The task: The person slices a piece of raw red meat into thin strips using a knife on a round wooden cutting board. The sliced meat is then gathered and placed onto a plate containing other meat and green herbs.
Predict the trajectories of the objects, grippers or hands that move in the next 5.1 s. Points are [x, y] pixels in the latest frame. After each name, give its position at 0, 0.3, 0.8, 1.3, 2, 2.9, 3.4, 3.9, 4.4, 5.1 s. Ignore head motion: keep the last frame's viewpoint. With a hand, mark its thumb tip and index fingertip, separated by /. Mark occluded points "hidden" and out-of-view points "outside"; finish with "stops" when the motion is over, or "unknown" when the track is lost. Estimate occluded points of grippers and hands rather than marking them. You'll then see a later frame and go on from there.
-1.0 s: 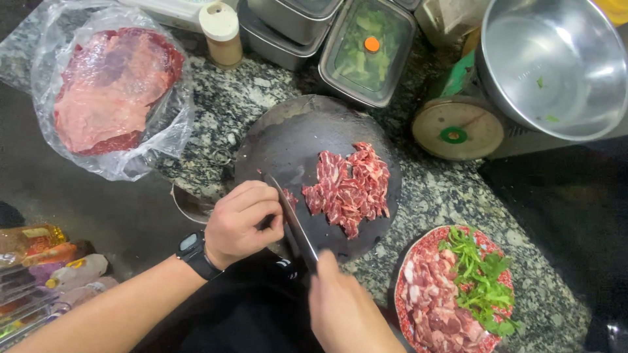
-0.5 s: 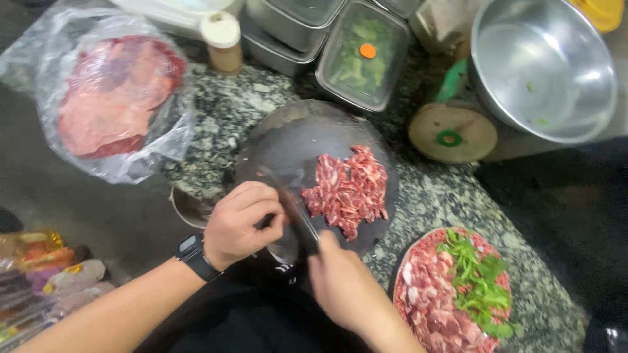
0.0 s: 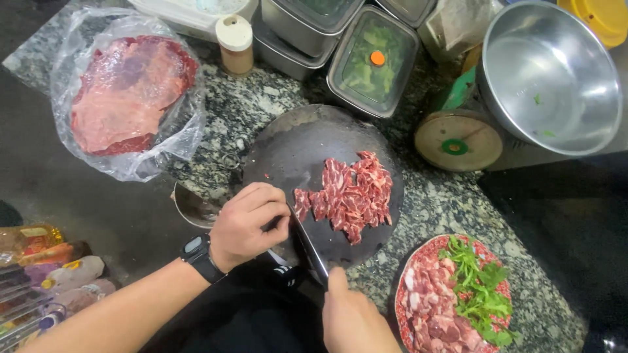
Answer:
steel kitchen knife: [311, 251] [318, 210] [313, 212] [308, 215] [314, 240] [296, 214] [291, 210] [307, 232] [397, 207] [378, 256]
pile of sliced red meat: [353, 195] [358, 193] [355, 196] [355, 196] [355, 196] [355, 196] [355, 196] [355, 196] [356, 200] [353, 211]
small chunk of raw red meat: hidden [288, 221] [292, 214] [286, 220] [290, 218] [285, 215] [284, 216] [277, 212] hidden hidden
left hand: [286, 210]/[287, 216] [285, 213]/[290, 218] [286, 209]/[296, 204] [269, 209]/[286, 218] [271, 202]/[286, 212] [270, 203]/[283, 211] [275, 219]/[288, 206] [278, 232]/[271, 222] [314, 205]/[315, 205] [362, 245]/[373, 177]
right hand: [331, 293]/[330, 287] [327, 247]/[333, 242] [323, 254]/[332, 247] [322, 262]/[333, 255] [331, 281]/[341, 279] [313, 254]/[324, 251] [307, 253]/[313, 246] [312, 265]/[322, 272] [408, 256]/[407, 251] [360, 284]/[360, 293]

